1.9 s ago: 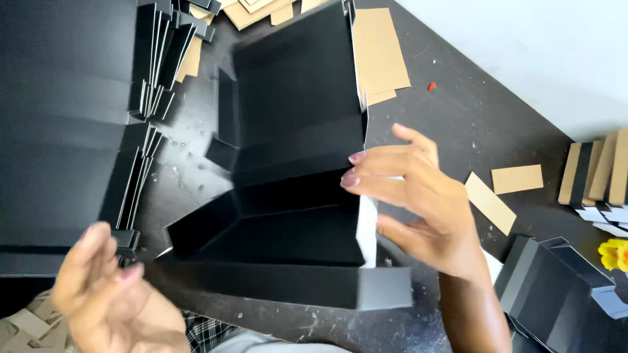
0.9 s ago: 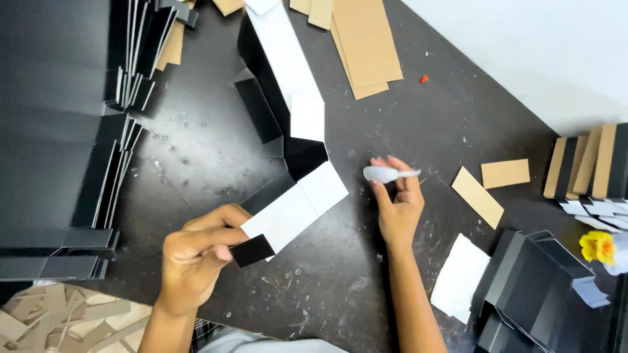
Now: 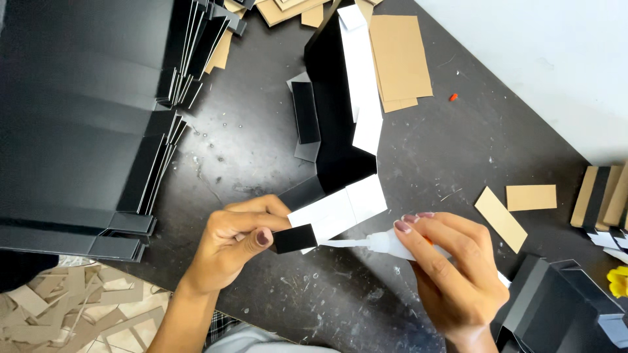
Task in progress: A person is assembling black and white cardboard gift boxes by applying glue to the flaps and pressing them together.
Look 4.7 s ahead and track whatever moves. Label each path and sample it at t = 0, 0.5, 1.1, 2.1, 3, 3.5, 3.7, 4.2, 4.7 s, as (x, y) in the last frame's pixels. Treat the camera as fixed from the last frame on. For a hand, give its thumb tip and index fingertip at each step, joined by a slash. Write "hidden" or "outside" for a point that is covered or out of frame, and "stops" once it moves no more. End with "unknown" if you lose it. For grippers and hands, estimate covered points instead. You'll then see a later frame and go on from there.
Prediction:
black and white cardboard gift box: (341, 157) (342, 161) (347, 168) (345, 165) (346, 164) (345, 165) (349, 170) (351, 176) (354, 179)
small white glue bottle: (392, 243) (393, 246) (394, 244) (442, 202) (402, 173) stops
left hand: (270, 233)/(297, 234) (274, 237)/(300, 239) (275, 240)/(301, 238) (269, 236)/(294, 238) (264, 232)/(295, 226) (287, 253)/(285, 245) (286, 257)/(291, 254) (286, 266)/(294, 257) (291, 265)/(294, 263)
right hand: (409, 232)/(400, 228) (412, 235)/(403, 231) (413, 235)/(403, 229) (430, 209)/(439, 191) (360, 260)/(379, 225) (328, 244)/(321, 231) (329, 246)/(320, 237) (335, 243)/(318, 243) (336, 255)/(318, 246)

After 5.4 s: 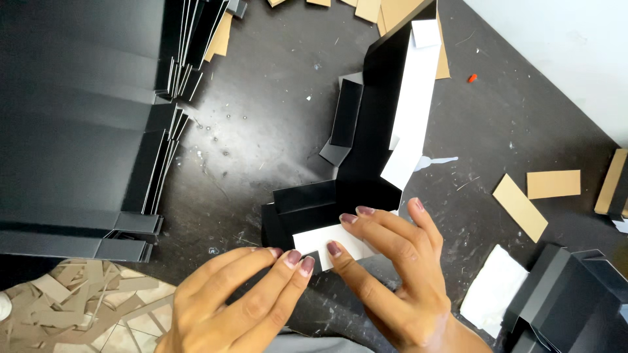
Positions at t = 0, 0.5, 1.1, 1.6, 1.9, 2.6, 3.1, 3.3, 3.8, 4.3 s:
black and white cardboard gift box: (367, 175) (369, 177) (367, 179) (347, 136) (333, 133) (271, 187) (260, 199) (260, 196) (306, 183) (301, 211)
left hand: (299, 267)/(309, 268) (296, 271)/(312, 270) (311, 285)/(306, 212) (308, 244)/(328, 222) (282, 246)/(307, 225) (290, 298)/(250, 220) (324, 273)/(282, 225) (311, 266)/(286, 220) (310, 263)/(313, 241) (306, 291)/(290, 277)
right hand: (350, 258)/(329, 249) (349, 260)/(331, 250) (340, 256)/(336, 250) (345, 240)/(335, 239) (391, 207)/(413, 201) (392, 213)/(389, 182) (363, 275)/(380, 229) (365, 257)/(370, 214) (359, 264)/(374, 224) (362, 288)/(368, 251)

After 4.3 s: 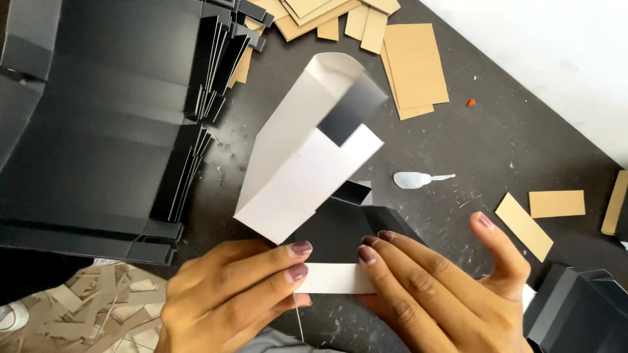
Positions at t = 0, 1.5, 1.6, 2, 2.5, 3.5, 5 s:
black and white cardboard gift box: (309, 216) (289, 208) (290, 209) (285, 218) (293, 215) (298, 213) (320, 203)
small white glue bottle: (414, 179) (469, 231) (478, 262) (400, 283) (403, 279) (404, 277) (491, 184)
left hand: (312, 288)/(299, 272) (306, 262)/(279, 242) (308, 265)/(281, 245) (322, 276)/(296, 260) (325, 272)/(302, 254) (326, 270)/(308, 255) (330, 245)/(310, 213)
right hand: (362, 284)/(367, 252) (459, 230)/(478, 215) (464, 260)/(484, 244) (399, 283)/(418, 272) (408, 279)/(421, 273) (421, 274)/(418, 271) (473, 191)/(495, 178)

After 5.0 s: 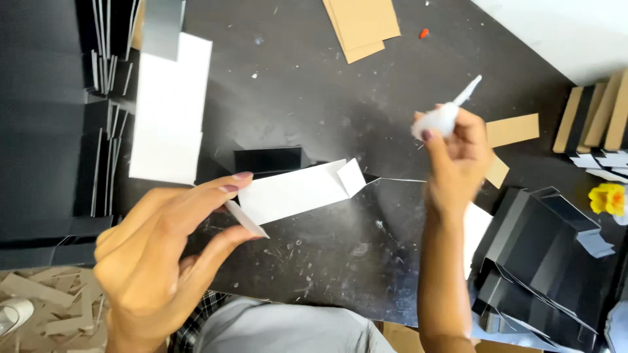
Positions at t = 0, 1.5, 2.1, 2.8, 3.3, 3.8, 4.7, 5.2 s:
black and white cardboard gift box: (240, 172) (226, 165) (221, 173) (212, 181) (217, 179) (215, 181) (220, 181) (221, 181)
small white glue bottle: (440, 120) (374, 105) stops
left hand: (262, 215)/(227, 186) (249, 226)/(230, 192) (243, 217)/(231, 202) (232, 227)/(241, 199) (243, 229)/(251, 201) (258, 257)/(255, 197) (266, 221)/(253, 199) (237, 216)/(250, 200)
right hand: (423, 129)/(444, 112) (298, 204)/(301, 193) (296, 209)/(300, 205) (291, 215)/(295, 213) (293, 215)/(299, 219) (304, 214)/(289, 221) (280, 210)/(273, 217) (271, 222)/(270, 230)

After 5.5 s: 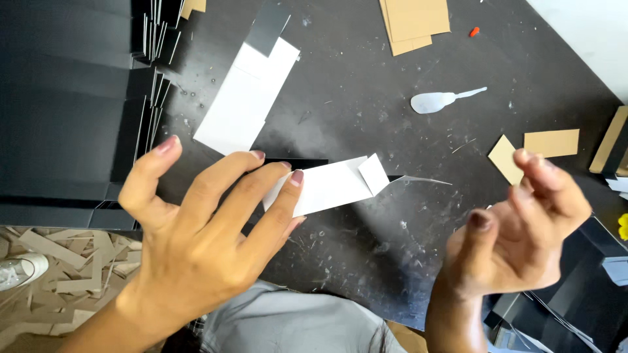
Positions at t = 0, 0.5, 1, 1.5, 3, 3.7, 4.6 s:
black and white cardboard gift box: (275, 160) (291, 163) (292, 161) (309, 163) (304, 168) (303, 168) (302, 185)
small white glue bottle: (435, 101) (436, 102) (473, 137) (458, 218) (455, 231) (449, 231) (520, 183)
left hand: (296, 188)/(292, 186) (307, 202)/(303, 189) (314, 196)/(311, 173) (354, 200)/(327, 159) (357, 199)/(327, 177) (355, 195)/(326, 176) (361, 197)/(322, 162)
right hand: (488, 215)/(518, 190) (425, 114)/(476, 84) (467, 134)/(477, 116) (444, 224)/(463, 201) (460, 227)/(471, 224) (449, 227)/(462, 222) (498, 184)/(533, 173)

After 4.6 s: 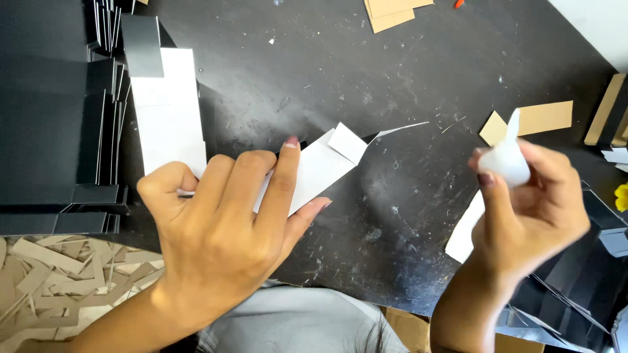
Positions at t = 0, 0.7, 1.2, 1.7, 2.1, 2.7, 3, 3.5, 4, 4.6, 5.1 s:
black and white cardboard gift box: (267, 176) (274, 152) (263, 155) (278, 161) (286, 145) (285, 146) (285, 146) (265, 139) (250, 146) (228, 149) (226, 127)
small white glue bottle: (504, 160) (405, 102) (399, 104) stops
left hand: (331, 185)/(288, 150) (324, 181)/(292, 154) (322, 195)/(300, 156) (318, 195)/(292, 162) (320, 187)/(309, 153) (330, 177)/(310, 154) (330, 180)/(309, 161) (296, 196)/(309, 212) (308, 200)/(359, 177) (294, 240)/(381, 156) (239, 219)/(311, 197)
right hand: (482, 162)/(518, 148) (395, 109)/(410, 104) (407, 215)/(414, 213) (362, 204)/(374, 189) (360, 206)/(362, 195) (360, 201)/(354, 193) (360, 200)/(353, 194) (347, 204)/(341, 203) (335, 226)/(330, 212) (394, 222)/(379, 193) (390, 179)/(406, 138)

